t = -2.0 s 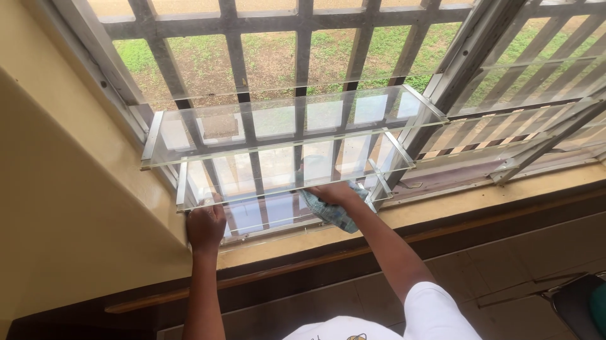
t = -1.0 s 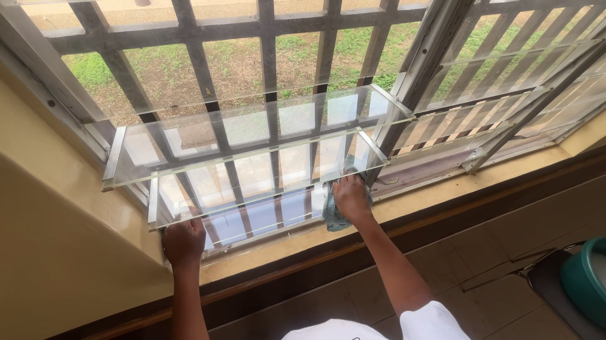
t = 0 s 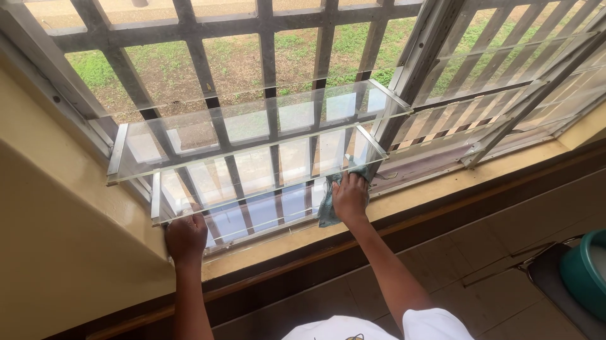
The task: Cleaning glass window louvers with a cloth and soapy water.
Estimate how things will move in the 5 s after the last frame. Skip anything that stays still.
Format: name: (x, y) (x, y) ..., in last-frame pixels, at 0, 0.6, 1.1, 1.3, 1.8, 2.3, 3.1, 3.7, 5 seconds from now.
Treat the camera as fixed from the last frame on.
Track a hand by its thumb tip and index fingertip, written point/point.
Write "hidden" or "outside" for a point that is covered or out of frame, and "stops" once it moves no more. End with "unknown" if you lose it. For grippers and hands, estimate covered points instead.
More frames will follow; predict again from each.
blue-green cleaning cloth: (341, 194) (340, 217) (336, 240) (325, 244) (311, 248) (309, 233) (325, 200) (292, 200) (319, 200)
left hand: (195, 213)/(195, 221) (192, 210)/(194, 209) (275, 233)/(276, 236) (313, 245)/(311, 234) (298, 244)/(290, 248) (295, 235)/(285, 217) (297, 225)/(305, 212) (281, 223)/(277, 216) (297, 227)/(296, 220)
right hand: (335, 183)/(346, 173) (342, 213)/(343, 197) (355, 219)/(337, 214) (345, 222)/(323, 223) (335, 232)/(327, 235) (336, 221)/(330, 213) (313, 200)/(324, 182) (273, 204)/(281, 182) (300, 198)/(315, 181)

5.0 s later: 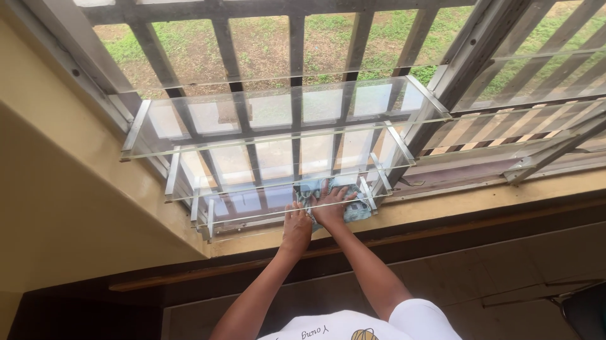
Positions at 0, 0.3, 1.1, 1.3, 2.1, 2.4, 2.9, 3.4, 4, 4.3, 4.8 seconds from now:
blue-green cleaning cloth: (331, 200) (297, 200) (256, 208) (275, 210) (244, 205) (240, 213) (254, 224) (309, 227) (340, 238) (344, 219) (309, 210)
left hand: (305, 224)/(305, 217) (278, 225)/(272, 217) (253, 233)/(244, 223) (263, 238)/(255, 223) (240, 250)/(225, 234) (231, 260)/(226, 252) (235, 260)/(236, 255) (233, 244)/(232, 240) (234, 211)/(232, 211) (234, 202)/(232, 204) (235, 201)/(231, 207)
right hand: (312, 195)/(330, 179) (277, 200)/(292, 186) (245, 223)/(244, 200) (257, 223)/(260, 200) (216, 219)/(227, 191) (214, 231)/(224, 201) (256, 234)/(243, 221) (314, 231)/(301, 221) (365, 231)/(355, 221) (368, 215)/(361, 203) (339, 201)/(322, 197)

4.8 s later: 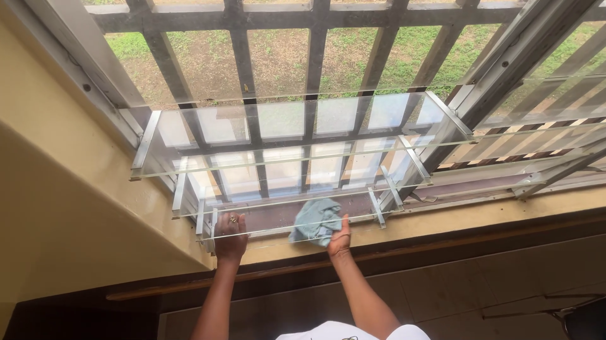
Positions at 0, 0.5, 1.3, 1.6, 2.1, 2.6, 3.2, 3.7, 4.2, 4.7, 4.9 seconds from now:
blue-green cleaning cloth: (316, 222) (357, 245) (338, 210) (285, 227) (324, 241) (300, 216) (246, 235) (274, 249) (337, 251) (365, 250) (359, 235)
right hand: (347, 215)/(330, 209) (380, 239)/(366, 232) (362, 210)/(352, 200) (310, 214)/(293, 208) (350, 230)/(330, 228) (320, 213)/(309, 207) (249, 223)/(238, 222) (290, 235)/(277, 234) (359, 245)/(349, 240) (380, 249)/(379, 232) (361, 233)/(369, 216)

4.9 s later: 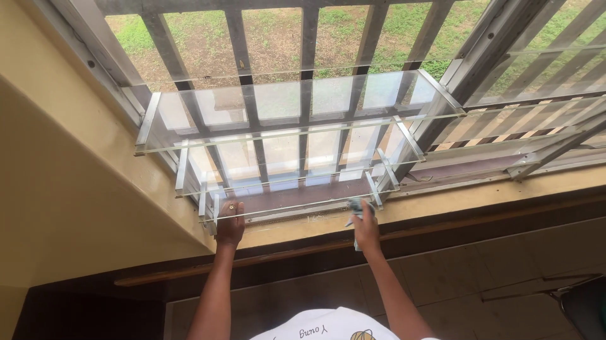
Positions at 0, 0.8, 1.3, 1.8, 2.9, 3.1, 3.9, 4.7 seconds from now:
blue-green cleaning cloth: (356, 215) (264, 234) (275, 260) (283, 253) (326, 249) (323, 247) (314, 247) (310, 225)
left hand: (240, 203)/(239, 206) (241, 205)/(240, 207) (246, 226)/(250, 234) (278, 247)/(267, 236) (294, 244)/(280, 254) (317, 258)/(307, 262) (299, 244)/(290, 247) (209, 229)/(202, 221)
right hand: (358, 213)/(366, 197) (266, 244)/(264, 220) (272, 246)/(261, 236) (293, 228)/(274, 227) (343, 207)/(321, 213) (340, 212)/(331, 216) (346, 215)/(344, 220) (410, 194)/(406, 196)

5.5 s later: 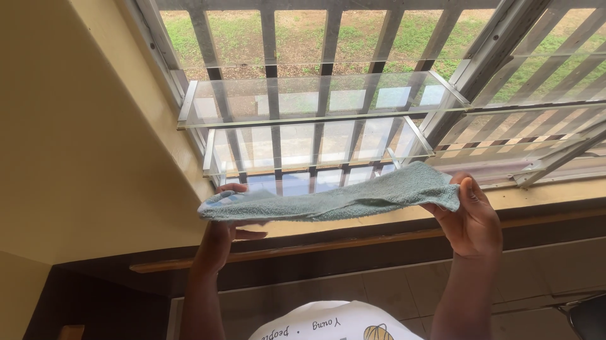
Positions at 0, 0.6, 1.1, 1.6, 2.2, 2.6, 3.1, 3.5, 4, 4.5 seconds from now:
blue-green cleaning cloth: (331, 198) (323, 161) (317, 161) (318, 159) (321, 156) (289, 155) (294, 165) (332, 161) (280, 158) (269, 167)
left hand: (225, 198)/(245, 192) (237, 168)/(249, 165) (245, 176)/(241, 151) (286, 181)/(269, 158) (296, 151)/(270, 133) (277, 147)/(266, 130) (285, 161)/(275, 139) (323, 157)/(315, 135) (268, 151)/(258, 134) (257, 162)/(236, 145)
right hand: (471, 179)/(456, 187) (438, 149)/(435, 157) (405, 142)/(409, 147) (357, 148)/(381, 136) (346, 136)/(358, 117) (290, 144)/(297, 124) (297, 164)/(297, 141) (331, 154)/(339, 132) (277, 143)/(288, 125) (267, 160)/(264, 139)

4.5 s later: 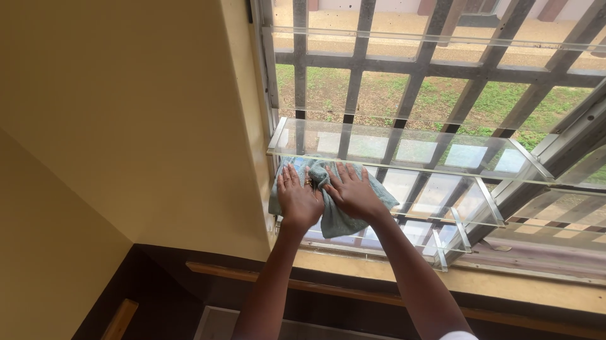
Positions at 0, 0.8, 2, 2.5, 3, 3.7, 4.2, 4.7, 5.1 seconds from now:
blue-green cleaning cloth: (327, 194) (390, 200) (431, 202) (428, 206) (426, 212) (432, 208) (419, 213) (410, 204) (409, 196)
left hand: (318, 187)/(302, 168) (383, 192)/(368, 170) (425, 198)/(418, 174) (427, 199)/(419, 176) (426, 213)/(426, 191) (431, 200)/(426, 177) (413, 214)/(411, 192) (404, 201)/(399, 177) (406, 199)/(401, 175)
right hand: (327, 187)/(328, 167) (394, 192)/(397, 172) (435, 188)/(464, 177) (434, 191)/(456, 176) (439, 204)/(472, 199) (438, 189)/(455, 174) (421, 202)/(447, 188) (413, 185)/(437, 174) (422, 180)/(433, 170)

